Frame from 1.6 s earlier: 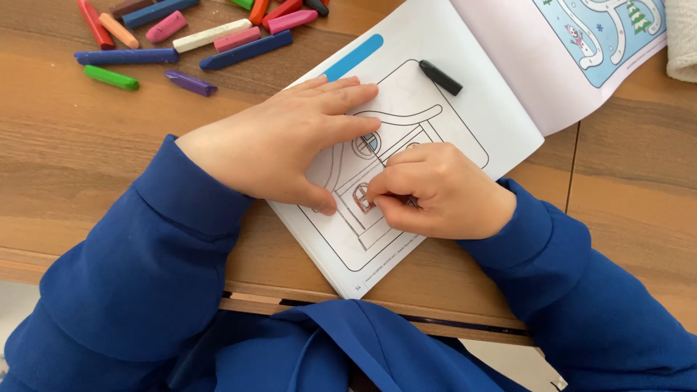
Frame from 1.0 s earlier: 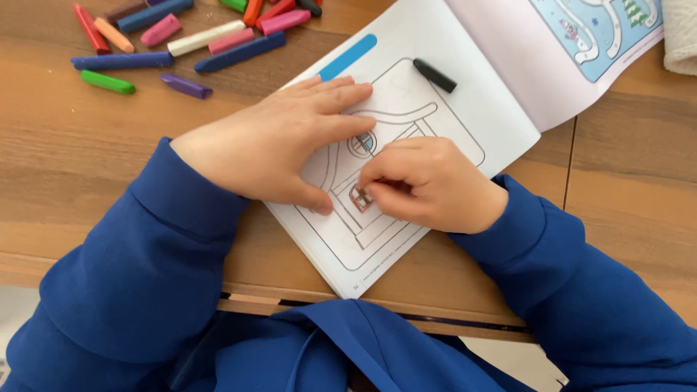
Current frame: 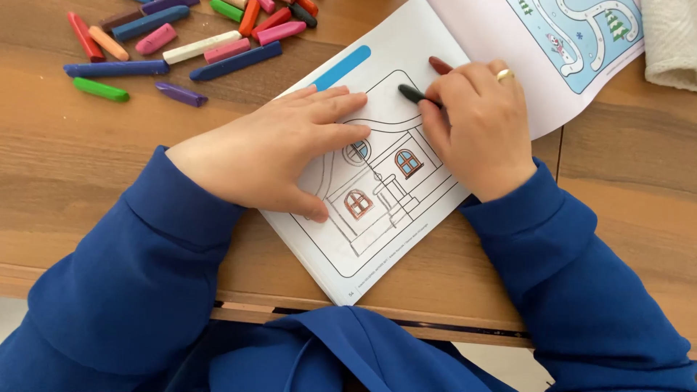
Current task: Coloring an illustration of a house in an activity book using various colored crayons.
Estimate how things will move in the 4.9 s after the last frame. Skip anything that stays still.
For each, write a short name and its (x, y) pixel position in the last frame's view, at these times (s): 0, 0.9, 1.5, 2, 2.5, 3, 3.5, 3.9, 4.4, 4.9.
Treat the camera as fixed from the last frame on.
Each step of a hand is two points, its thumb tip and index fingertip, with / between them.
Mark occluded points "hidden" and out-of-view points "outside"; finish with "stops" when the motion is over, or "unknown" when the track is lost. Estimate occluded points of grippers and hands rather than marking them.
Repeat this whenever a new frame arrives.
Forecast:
black pointed crayon: (418, 97) (386, 201) (374, 203) (353, 212) (352, 211) (377, 198) (365, 203) (358, 194) (403, 94) (408, 103)
left hand: (314, 215)/(366, 130) (319, 221)/(371, 148) (320, 221)/(371, 149) (319, 224)/(371, 148) (318, 224)/(370, 147) (320, 221)/(373, 146) (318, 222)/(370, 146) (317, 221)/(369, 146) (340, 220)/(390, 147) outside
right hand: (430, 96)/(433, 94) (394, 208)/(381, 198) (384, 209)/(375, 201) (371, 217)/(360, 211) (370, 219)/(359, 214) (385, 205)/(376, 199) (375, 208)/(366, 204) (373, 206)/(360, 194) (410, 111)/(410, 110) (427, 134)/(410, 113)

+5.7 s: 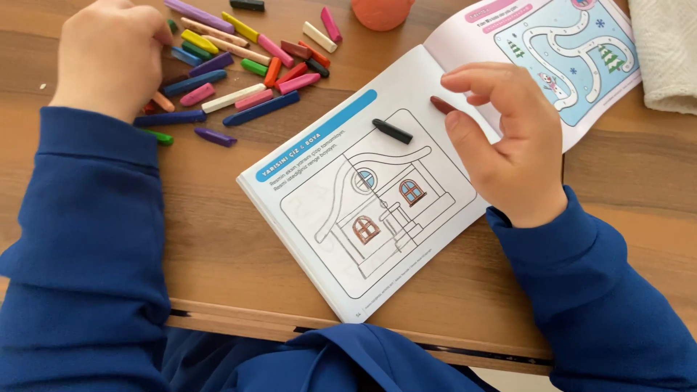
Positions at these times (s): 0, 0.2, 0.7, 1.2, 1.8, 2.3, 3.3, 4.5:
short dark green crayon: (171, 26) (169, 38) (331, 188) (254, 100) stops
short light blue crayon: (185, 56) (185, 56) (185, 56) (185, 56) (197, 57) (207, 75) (195, 71) (334, 201)
left hand: (157, 29)/(162, 34) (155, 38)/(158, 23) (305, 195)/(319, 182) (241, 101)/(244, 87) (197, 57)/(196, 42) (190, 80)/(192, 68) (196, 74)/(203, 53) (332, 265)/(375, 166)
right hand: (456, 114)/(453, 81) (448, 126)/(441, 91) (355, 216)/(344, 170) (385, 196)/(369, 158) (388, 186)/(376, 145) (389, 186)/(375, 149) (377, 179)/(359, 145) (367, 220)/(368, 210)

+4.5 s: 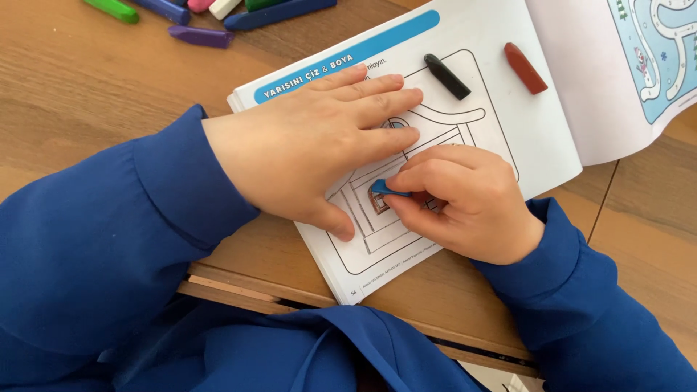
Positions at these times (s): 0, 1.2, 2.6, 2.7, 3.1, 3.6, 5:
short light blue crayon: (388, 189) (369, 188) (377, 193) (376, 193) (382, 193) (397, 205) (416, 200)
right hand: (390, 200)/(396, 190) (391, 194)/(396, 188) (401, 193)/(406, 192) (399, 193)/(406, 192) (400, 194)/(407, 193) (410, 207)/(418, 206) (427, 198)/(431, 192)

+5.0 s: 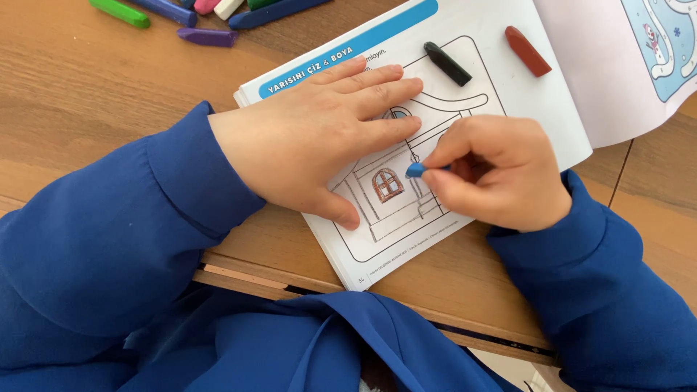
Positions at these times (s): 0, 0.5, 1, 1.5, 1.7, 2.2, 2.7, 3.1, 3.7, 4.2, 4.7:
black pointed crayon: (448, 63) (448, 63) (448, 63) (448, 63) (448, 63) (448, 63) (448, 63) (448, 63) (452, 82) (446, 117) (471, 115)
short light blue crayon: (418, 171) (387, 187) (391, 191) (390, 191) (387, 186) (418, 127) (493, 67) (456, 70) hidden hidden (466, 79)
left hand: (341, 226)/(411, 124) (339, 229)/(411, 125) (337, 226)/(411, 123) (336, 226)/(411, 124) (338, 226)/(411, 124) (336, 225)/(407, 116) (334, 209)/(386, 88) (339, 207)/(382, 93) (341, 208)/(387, 94) (340, 205)/(388, 91) (340, 202)/(390, 90)
right hand: (433, 179)/(437, 173) (401, 195)/(405, 192) (401, 200)/(409, 197) (401, 200)/(408, 197) (400, 194)/(407, 191) (433, 141)/(436, 125) (492, 79)/(507, 75) (468, 75)/(464, 74) (437, 74)/(441, 70) (411, 115)/(419, 97) (466, 75)/(469, 66)

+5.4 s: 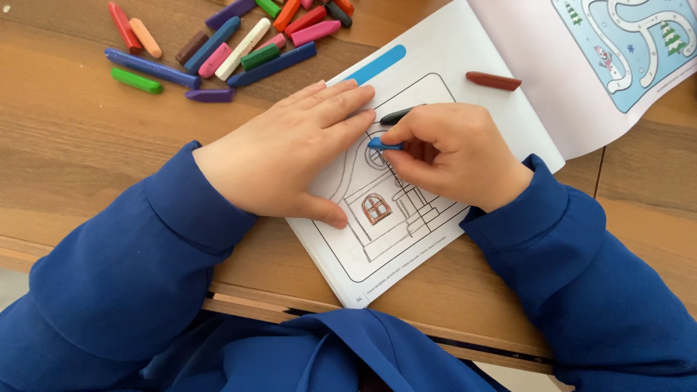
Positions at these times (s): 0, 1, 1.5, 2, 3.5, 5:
short light blue crayon: (383, 144) (384, 145) (383, 146) (385, 151) (392, 157) (387, 142)
right hand: (389, 154)/(391, 144) (390, 155)/(395, 147) (391, 156)/(393, 149) (394, 160)/(394, 154) (400, 167)/(403, 163) (395, 150)/(387, 138)

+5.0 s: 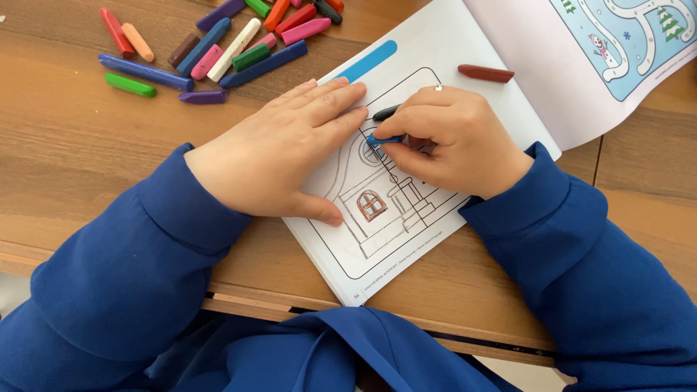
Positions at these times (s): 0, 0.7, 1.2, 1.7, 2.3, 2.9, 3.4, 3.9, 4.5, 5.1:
black pointed crayon: (387, 113) (387, 113) (387, 113) (387, 113) (387, 113) (387, 113) (387, 113) (384, 118) (401, 134) (394, 141)
short light blue crayon: (381, 139) (378, 140) (386, 152) (380, 151) (384, 154) (383, 142) (411, 76) (412, 82) stops
right hand: (389, 147)/(380, 135) (388, 145)/(382, 136) (395, 159)/(389, 152) (391, 159)/(384, 148) (393, 161)/(387, 152) (391, 149)/(385, 141) (418, 78)/(417, 82) (389, 112)/(384, 111) (392, 146)/(385, 136) (385, 150)/(378, 143)

